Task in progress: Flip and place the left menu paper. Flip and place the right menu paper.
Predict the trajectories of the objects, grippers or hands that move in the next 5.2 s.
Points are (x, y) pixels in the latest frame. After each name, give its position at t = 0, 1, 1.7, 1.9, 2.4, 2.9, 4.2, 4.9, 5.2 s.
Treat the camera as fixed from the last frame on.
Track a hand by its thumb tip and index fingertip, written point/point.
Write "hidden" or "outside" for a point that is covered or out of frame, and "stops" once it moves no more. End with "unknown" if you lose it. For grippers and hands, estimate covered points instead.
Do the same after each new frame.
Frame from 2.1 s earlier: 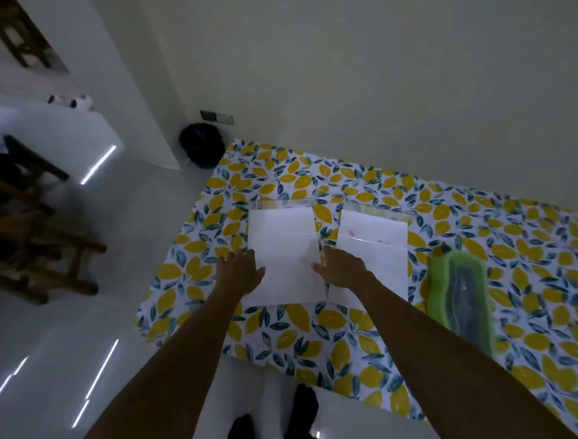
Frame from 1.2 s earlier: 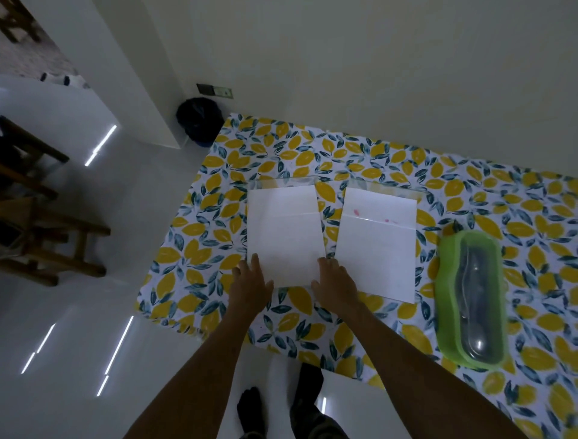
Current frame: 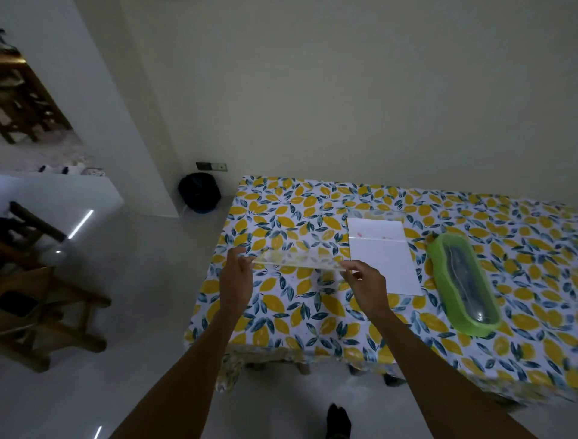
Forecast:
Thai food menu in clear stand: (294, 262) (304, 210) stops
Chinese food menu in clear stand: (382, 254) (382, 254) (382, 254) (382, 254) (382, 254) (382, 254) (395, 260) (397, 219) (394, 210)
left hand: (243, 254)/(245, 252) (273, 195)/(264, 183) (277, 199)/(264, 194) (287, 213)/(263, 206) (326, 257)/(302, 236) (380, 276)/(356, 257) (355, 265)/(359, 254) (377, 199)/(364, 203) (375, 184)/(363, 190)
right hand: (344, 272)/(341, 265) (340, 197)/(340, 201) (338, 201)/(339, 207) (339, 219)/(350, 209) (361, 257)/(374, 239) (411, 279)/(424, 260) (448, 280)/(440, 266) (444, 209)/(445, 214) (437, 194)/(439, 199)

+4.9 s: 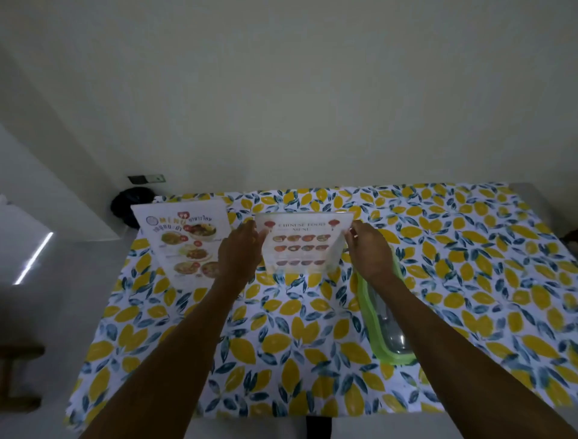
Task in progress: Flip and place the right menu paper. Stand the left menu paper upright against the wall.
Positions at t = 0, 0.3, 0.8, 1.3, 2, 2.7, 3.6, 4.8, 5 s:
Thai food menu in clear stand: (187, 244) (187, 244) (187, 244) (187, 244) (187, 244) (187, 244) (161, 177) (170, 168) (170, 171)
Chinese food menu in clear stand: (302, 243) (302, 230) (301, 230) (305, 227) stops
left hand: (265, 229)/(255, 233) (267, 207)/(257, 214) (272, 223)/(255, 216) (269, 293)/(246, 269) (173, 354)/(148, 327) (168, 277)/(145, 265) (135, 195)/(129, 199) (142, 184)/(136, 187) (140, 187)/(130, 190)
right hand: (347, 229)/(352, 233) (343, 209)/(348, 212) (337, 220)/(349, 216) (315, 278)/(334, 247) (206, 327)/(229, 287) (230, 268)/(249, 252) (197, 193)/(208, 190) (196, 185)/(206, 185) (195, 190)/(209, 184)

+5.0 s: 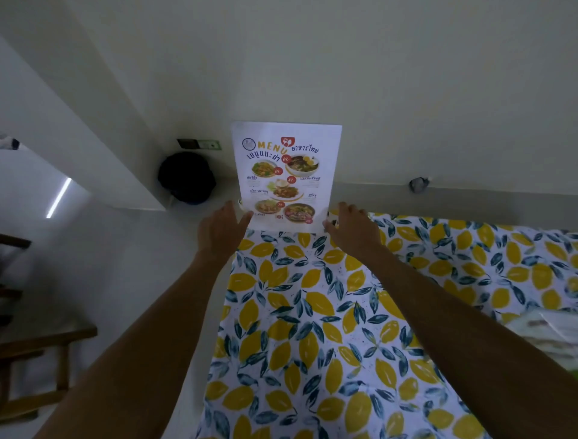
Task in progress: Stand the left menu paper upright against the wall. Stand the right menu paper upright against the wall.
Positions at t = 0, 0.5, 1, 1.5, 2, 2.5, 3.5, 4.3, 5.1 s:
Chinese food menu in clear stand: (546, 335) (546, 335) (546, 335) (546, 335) (546, 335) (534, 331) outside outside outside
left hand: (249, 210)/(230, 208) (285, 263)/(252, 244) outside/(359, 373) outside (497, 400)/(445, 349) (489, 343)/(458, 316) outside outside outside
right hand: (326, 221)/(342, 212) (348, 263)/(366, 233) outside/(487, 377) outside outside outside outside outside outside

